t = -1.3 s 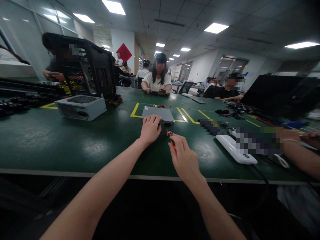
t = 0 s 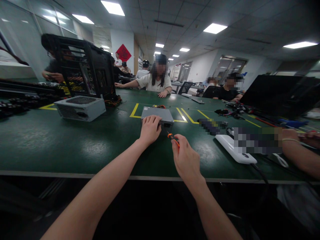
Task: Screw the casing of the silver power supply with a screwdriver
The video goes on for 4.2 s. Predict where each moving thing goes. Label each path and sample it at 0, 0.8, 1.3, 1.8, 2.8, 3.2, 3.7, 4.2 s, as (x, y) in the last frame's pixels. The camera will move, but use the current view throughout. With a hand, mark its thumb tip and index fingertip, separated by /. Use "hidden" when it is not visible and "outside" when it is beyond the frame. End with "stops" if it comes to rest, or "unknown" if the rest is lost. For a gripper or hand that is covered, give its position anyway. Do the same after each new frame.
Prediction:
orange and black screwdriver: (173, 138) (171, 145) (167, 144) stops
right hand: (172, 143)/(174, 138) (169, 144)/(171, 141) (167, 141)/(164, 139) stops

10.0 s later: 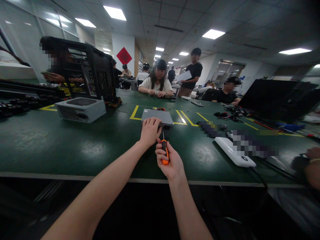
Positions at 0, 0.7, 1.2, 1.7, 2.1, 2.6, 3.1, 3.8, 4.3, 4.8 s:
orange and black screwdriver: (165, 147) (165, 147) (167, 147) (168, 147) (169, 146) (170, 147) (173, 141) (173, 139) (175, 135) (173, 136)
right hand: (166, 142)/(161, 141) (166, 143)/(162, 141) (166, 142)/(164, 142) (168, 142)/(166, 142) (169, 143)/(166, 141) (170, 144)/(166, 142) (172, 147)/(175, 139) (172, 145)/(170, 135) (173, 141)/(170, 138) (171, 144)/(170, 139)

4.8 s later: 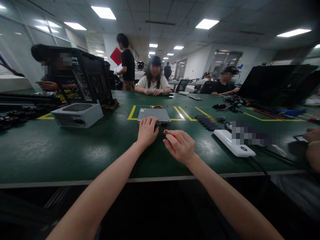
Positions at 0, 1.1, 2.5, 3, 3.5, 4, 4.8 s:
right hand: (166, 142)/(165, 137) (173, 139)/(174, 134) (164, 136)/(165, 131) (166, 138)/(167, 132) (166, 143)/(163, 136) (168, 143)/(165, 135) (167, 144)/(162, 137)

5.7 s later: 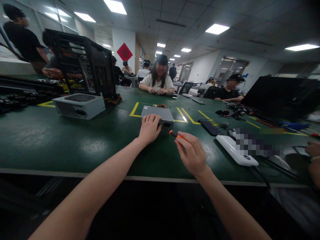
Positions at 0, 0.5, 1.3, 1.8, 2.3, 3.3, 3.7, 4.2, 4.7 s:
orange and black screwdriver: (174, 134) (174, 133) (171, 136) (170, 135) (167, 141) (172, 137) (173, 135) stops
right hand: (179, 144)/(176, 139) (178, 145)/(174, 139) (173, 148)/(166, 143) (168, 143)/(169, 136) (166, 157)/(161, 149) (174, 146)/(170, 141) (175, 142)/(175, 137) (167, 146)/(170, 138) (171, 141)/(170, 133)

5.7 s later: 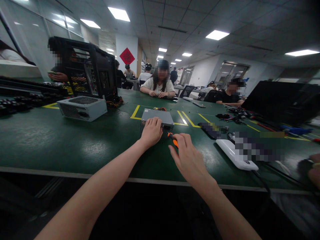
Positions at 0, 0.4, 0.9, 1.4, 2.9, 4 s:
orange and black screwdriver: (172, 137) (170, 139) (172, 142) (182, 147) (193, 130) (189, 133)
left hand: (161, 128)/(162, 123) (161, 128)/(162, 123) (161, 127)/(162, 123) (160, 127)/(162, 122) (165, 136)/(166, 136) (163, 136)/(165, 136)
right hand: (172, 144)/(172, 138) (170, 146)/(170, 139) (170, 146)/(172, 142) (186, 150)/(184, 148) (199, 122)/(204, 122) (190, 128)/(199, 126)

